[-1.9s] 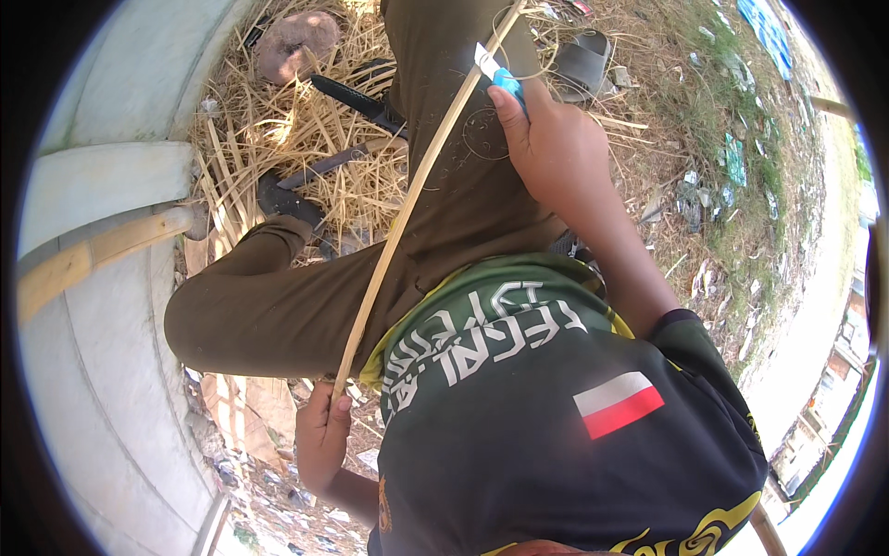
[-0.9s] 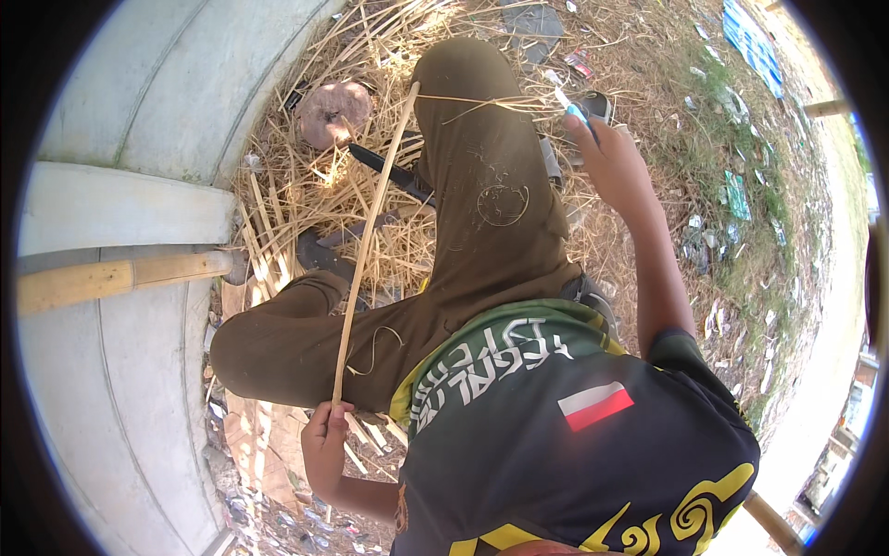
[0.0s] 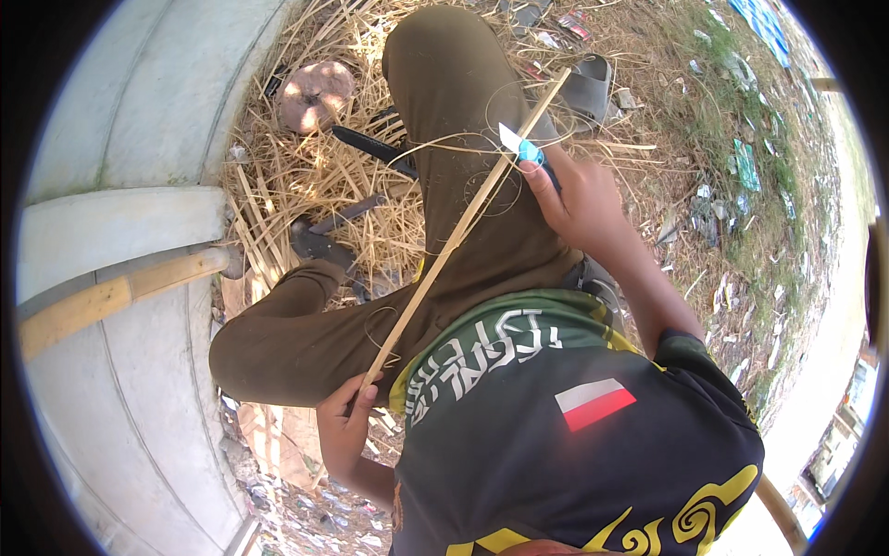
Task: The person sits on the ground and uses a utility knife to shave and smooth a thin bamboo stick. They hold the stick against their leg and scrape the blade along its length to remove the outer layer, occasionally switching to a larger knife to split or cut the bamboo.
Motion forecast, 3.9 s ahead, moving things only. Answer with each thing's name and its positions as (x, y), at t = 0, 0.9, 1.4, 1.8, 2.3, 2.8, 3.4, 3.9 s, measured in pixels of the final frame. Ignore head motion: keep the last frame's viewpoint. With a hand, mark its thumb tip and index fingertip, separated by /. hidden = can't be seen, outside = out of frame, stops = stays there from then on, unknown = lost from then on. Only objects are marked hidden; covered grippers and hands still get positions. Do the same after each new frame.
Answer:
thin bamboo stick: (463, 225) (422, 290) (249, 289) (356, 144) (440, 90) (439, 96) (441, 102) (448, 131)
blue utility knife: (531, 153) (525, 157) (548, 136) (679, 132) (496, 26) (463, 53) (462, 92) (514, 69)
left hand: (372, 385)/(373, 373) (341, 469)/(341, 457) (323, 476)/(326, 460) (332, 322)/(354, 307) (406, 268)/(416, 278) (412, 251)/(378, 228) (380, 137)/(405, 165) (443, 195)/(436, 179)
right hand: (524, 168)/(549, 172) (517, 171)/(536, 176) (557, 141)/(552, 164) (675, 141)/(685, 143) (470, 36)/(500, 39) (451, 73)/(477, 52) (457, 101)/(457, 51) (481, 69)/(499, 62)

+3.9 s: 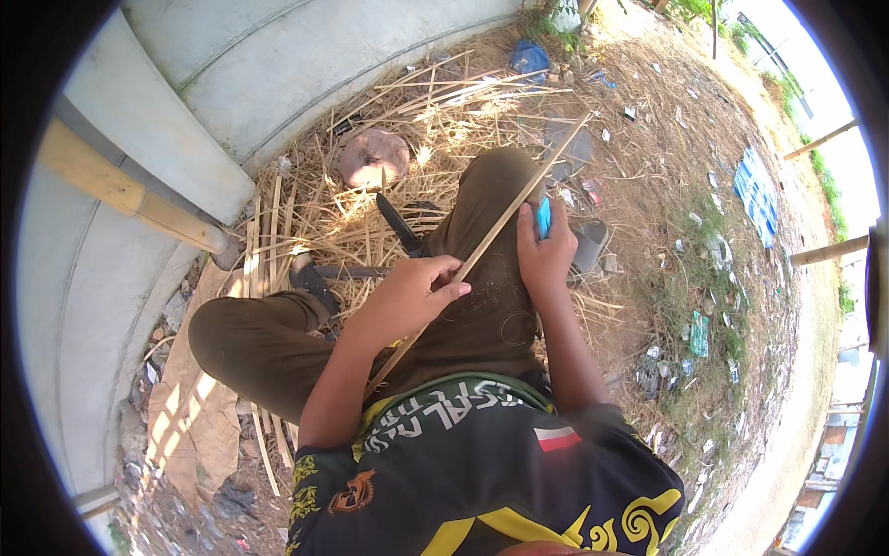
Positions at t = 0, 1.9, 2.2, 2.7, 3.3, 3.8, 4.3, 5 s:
thin bamboo stick: (486, 243) (368, 204) (406, 218) (462, 214) (495, 233) (478, 262) (458, 276) (492, 250)
blue utility knife: (545, 217) (458, 125) (484, 134) (501, 144) (506, 265) (512, 258) (500, 264) (501, 268)
left hand: (467, 285)/(460, 274) (329, 244)/(341, 206) (458, 301)/(464, 276) (431, 273)/(438, 293) (471, 273)/(463, 295) (453, 299)/(442, 319) (415, 341)/(404, 358) (469, 282)/(473, 305)
right hand: (524, 209)/(537, 208) (433, 119)/(411, 132) (454, 126)/(439, 140) (503, 156)/(513, 179) (500, 278)/(527, 278) (504, 272)/(532, 276) (498, 274)/(523, 278) (495, 281)/(523, 284)

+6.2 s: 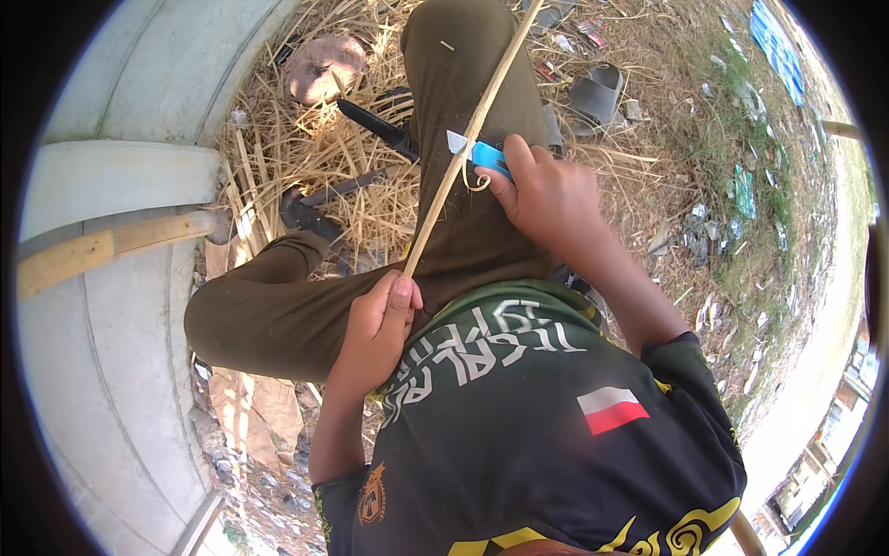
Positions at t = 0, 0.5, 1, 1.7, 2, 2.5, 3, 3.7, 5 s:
thin bamboo stick: (453, 170) (468, 141) (472, 145) (455, 174) (442, 186) (462, 160) (470, 151) (450, 181) (460, 174)
left hand: (408, 280)/(412, 305) (442, 210)/(440, 228) (459, 191)/(447, 198) (429, 250)/(418, 258) (401, 284)/(397, 292) (438, 211)/(446, 232) (454, 192)/(453, 207) (413, 277)/(419, 287) (424, 261)/(433, 274)

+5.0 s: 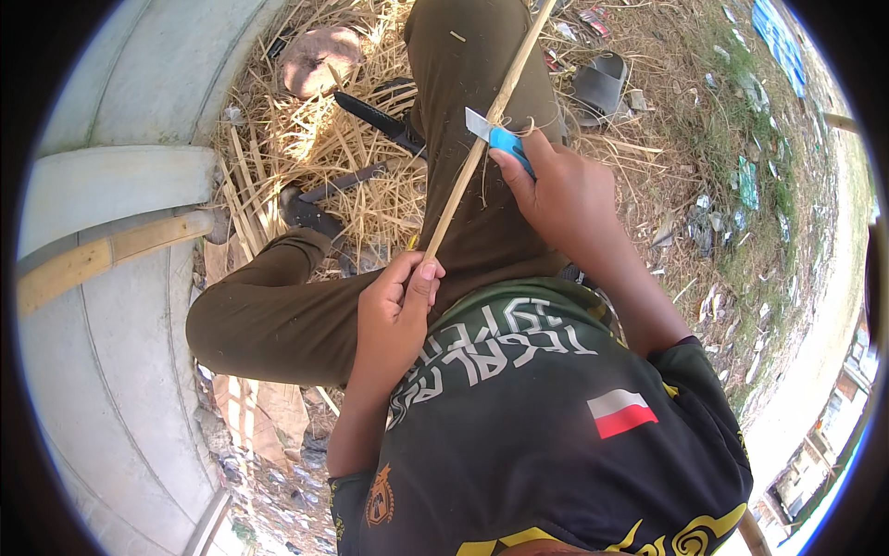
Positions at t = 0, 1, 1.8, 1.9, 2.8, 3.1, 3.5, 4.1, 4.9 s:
thin bamboo stick: (468, 170) (470, 156) (462, 163) (464, 159) (464, 164) (452, 186) (471, 136) (462, 160) (222, 192)
blue utility knife: (507, 143) (504, 156) (507, 154) (502, 157) (504, 146) (500, 168) (503, 167) (514, 150) (348, 191)
left hand: (432, 261)/(441, 274) (449, 209)/(461, 216) (422, 271)/(434, 273) (428, 260)/(437, 261) (436, 253)/(440, 255) (417, 293)/(427, 293) (441, 202)/(460, 210) (420, 265)/(438, 274) (212, 177)/(220, 154)
right hand: (492, 161)/(530, 159) (489, 171)/(530, 167) (485, 166)/(526, 164) (487, 167)/(528, 165) (485, 166)/(529, 164) (481, 176)/(523, 168) (484, 176)/(527, 171) (481, 165)/(524, 161) (379, 181)/(382, 172)

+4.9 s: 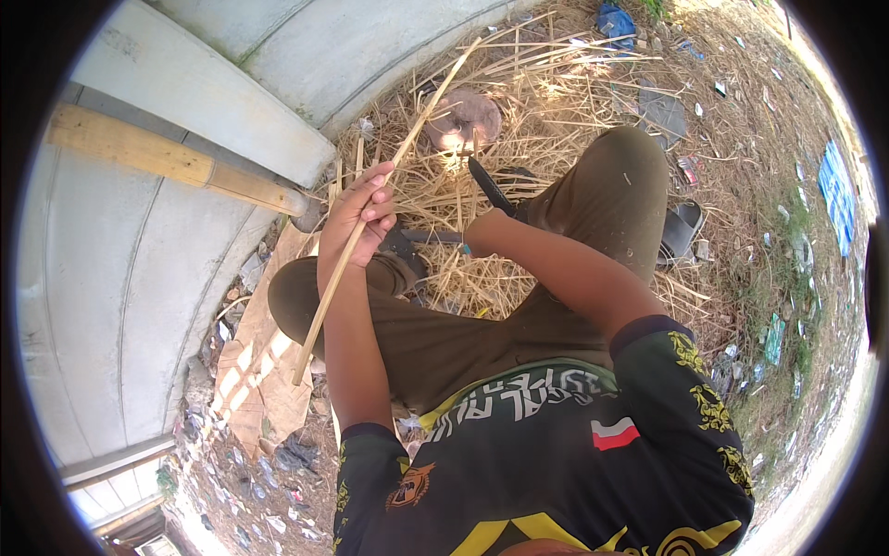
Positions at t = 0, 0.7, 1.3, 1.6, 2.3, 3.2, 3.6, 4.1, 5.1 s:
thin bamboo stick: (375, 195) (378, 182) (385, 150) (378, 129) (363, 164) (382, 150) (403, 167) (448, 154) (419, 170)
blue utility knife: (464, 249) (496, 237) stops
large black knife: (495, 193) (497, 198) (486, 190) (476, 193) (468, 191) (383, 86) (403, 143) (496, 32) (396, 162)
left hand: (374, 177)/(387, 164) (366, 197)/(393, 178) (374, 190)/(395, 170) (377, 188)/(391, 165) (353, 179)/(374, 174) (387, 181)/(398, 177) (405, 190)/(419, 182) (435, 212)/(444, 236) (420, 205)/(431, 216)
right hand: (481, 251)/(484, 244) (513, 244)/(517, 239) (496, 216)/(504, 216) (489, 218)/(495, 216) (485, 212)/(493, 206) (436, 122)/(457, 117) (453, 171)/(466, 156) (505, 88)/(517, 96) (463, 173)/(474, 165)

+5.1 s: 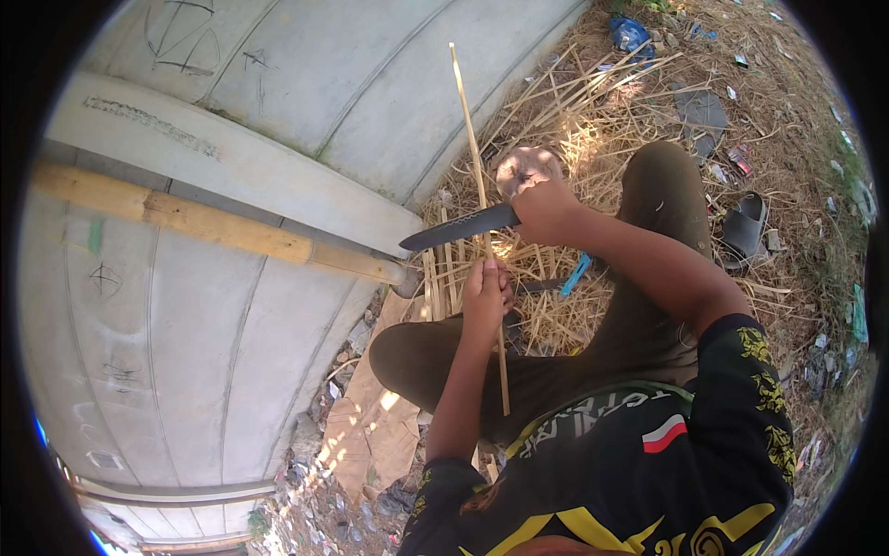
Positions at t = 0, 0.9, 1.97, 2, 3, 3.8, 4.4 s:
thin bamboo stick: (486, 229) (510, 218) (479, 210) (477, 212) (478, 210) (467, 207) (467, 210)
large black knife: (469, 225) (470, 170) (477, 145) (467, 164) (504, 105) (453, 190) (474, 139)
left hand: (493, 259)/(504, 268) (511, 270)/(514, 279) (485, 266)/(498, 279) (482, 266)/(496, 280) (475, 265)/(492, 282) (481, 262)/(488, 279) (474, 264)/(489, 278)
right hand: (526, 225)/(535, 215) (523, 183)/(533, 179) (512, 183)/(526, 179) (510, 188)/(524, 184) (520, 158)/(531, 166) (508, 193)/(520, 186) (515, 181)/(524, 178)

